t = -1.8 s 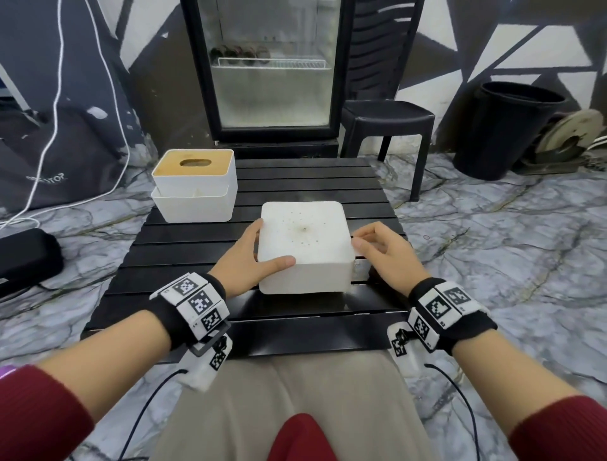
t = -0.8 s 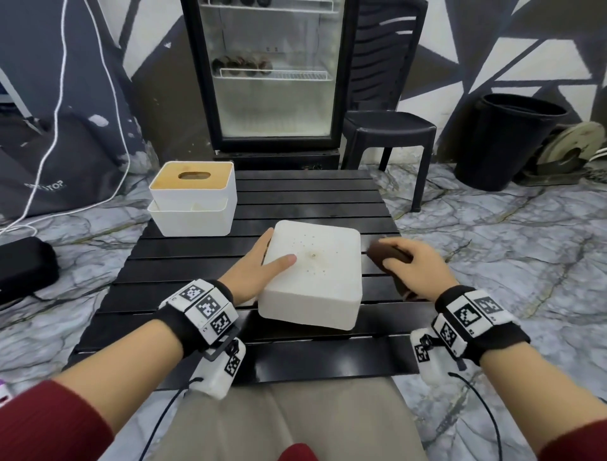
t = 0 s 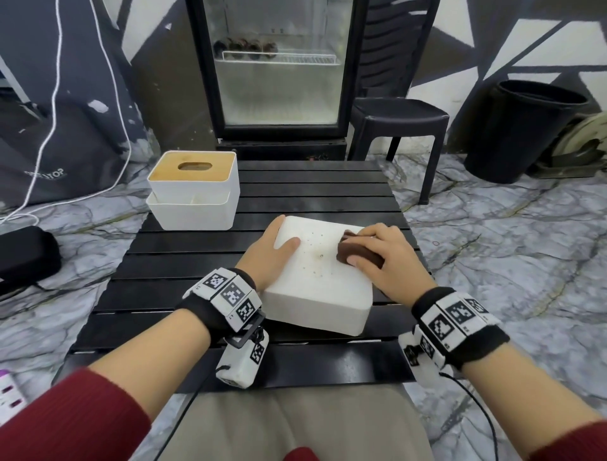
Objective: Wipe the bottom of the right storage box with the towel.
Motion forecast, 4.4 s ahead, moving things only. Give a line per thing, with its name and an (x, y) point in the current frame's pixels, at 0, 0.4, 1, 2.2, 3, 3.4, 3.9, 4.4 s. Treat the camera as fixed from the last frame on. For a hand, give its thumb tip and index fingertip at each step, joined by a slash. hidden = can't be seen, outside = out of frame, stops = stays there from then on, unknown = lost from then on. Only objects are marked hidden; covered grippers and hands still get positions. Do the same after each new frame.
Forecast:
white storage box with wooden lid: (318, 274) (319, 274) (321, 273) (321, 273) (317, 273) (295, 273) (287, 279) (289, 280)
brown towel: (357, 251) (359, 232) (355, 236) (341, 235) (344, 225) (339, 244) (307, 285) (315, 244)
left hand: (295, 235)/(286, 213) (295, 235)/(284, 213) (296, 236)/(281, 214) (296, 237)/(281, 213) (312, 285)/(298, 231) (253, 243)/(234, 207) (257, 232)/(255, 220) (259, 233)/(258, 220)
right hand: (350, 258)/(343, 241) (353, 235)/(347, 222) (350, 238)/(344, 223) (337, 239)/(332, 226) (340, 226)/(337, 215) (333, 246)/(328, 231) (301, 294)/(291, 277) (311, 250)/(302, 234)

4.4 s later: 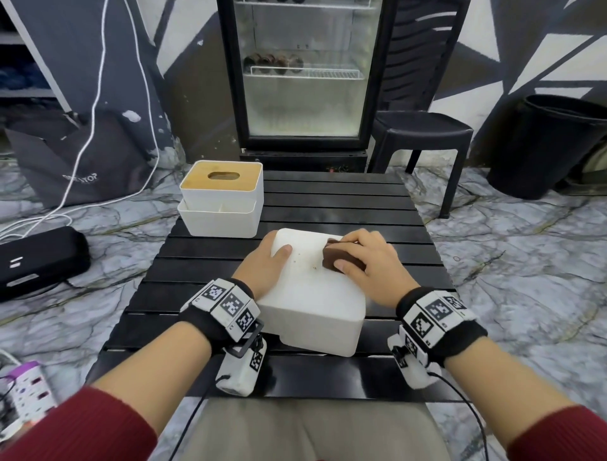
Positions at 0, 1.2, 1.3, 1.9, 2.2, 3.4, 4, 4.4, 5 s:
white storage box with wooden lid: (312, 290) (313, 289) (312, 288) (314, 291) (315, 290) (297, 289) (300, 290) stops
brown towel: (340, 256) (303, 289) (297, 304) (312, 247) (315, 234) (306, 296) (283, 248) (286, 229) (313, 232)
left hand: (285, 243)/(284, 230) (287, 243)/(285, 232) (287, 243)/(285, 231) (288, 244)/(285, 231) (288, 244)/(285, 230) (275, 242)/(257, 223) stops
right hand: (336, 262)/(327, 246) (314, 294)/(302, 277) (308, 310)/(297, 290) (319, 254)/(310, 241) (322, 241)/(316, 230) (309, 293)/(297, 273) (295, 259)/(285, 244) (300, 237)/(292, 224) (329, 237)/(323, 222)

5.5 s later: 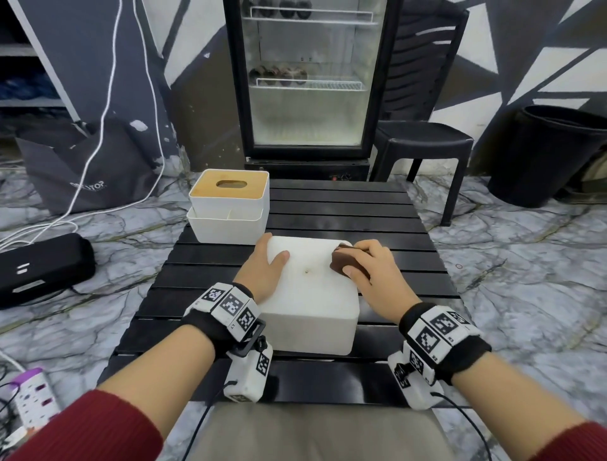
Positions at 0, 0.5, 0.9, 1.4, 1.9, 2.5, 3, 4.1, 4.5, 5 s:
white storage box with wooden lid: (309, 294) (316, 294) (362, 300) (361, 299) (362, 299) (355, 260) (353, 264) (366, 261) (385, 212) (382, 210)
brown towel: (347, 260) (400, 276) (438, 314) (441, 319) stops
left hand: (284, 249)/(269, 231) (292, 250)/(276, 232) (333, 254)/(313, 235) (332, 253)/(306, 233) (336, 259)/(324, 243) (331, 271)/(329, 224) (328, 230)/(320, 212) (342, 269)/(326, 222) (365, 239)/(356, 193) (362, 238)/(357, 196)
right hand: (347, 266)/(340, 251) (393, 270)/(387, 254) (430, 312)/(424, 296) (424, 289)/(419, 278) (383, 261)/(390, 259) (377, 270)/(394, 232) (392, 237)/(400, 222) (388, 274)/(404, 231) (411, 238)/(413, 194) (409, 235)/(407, 198)

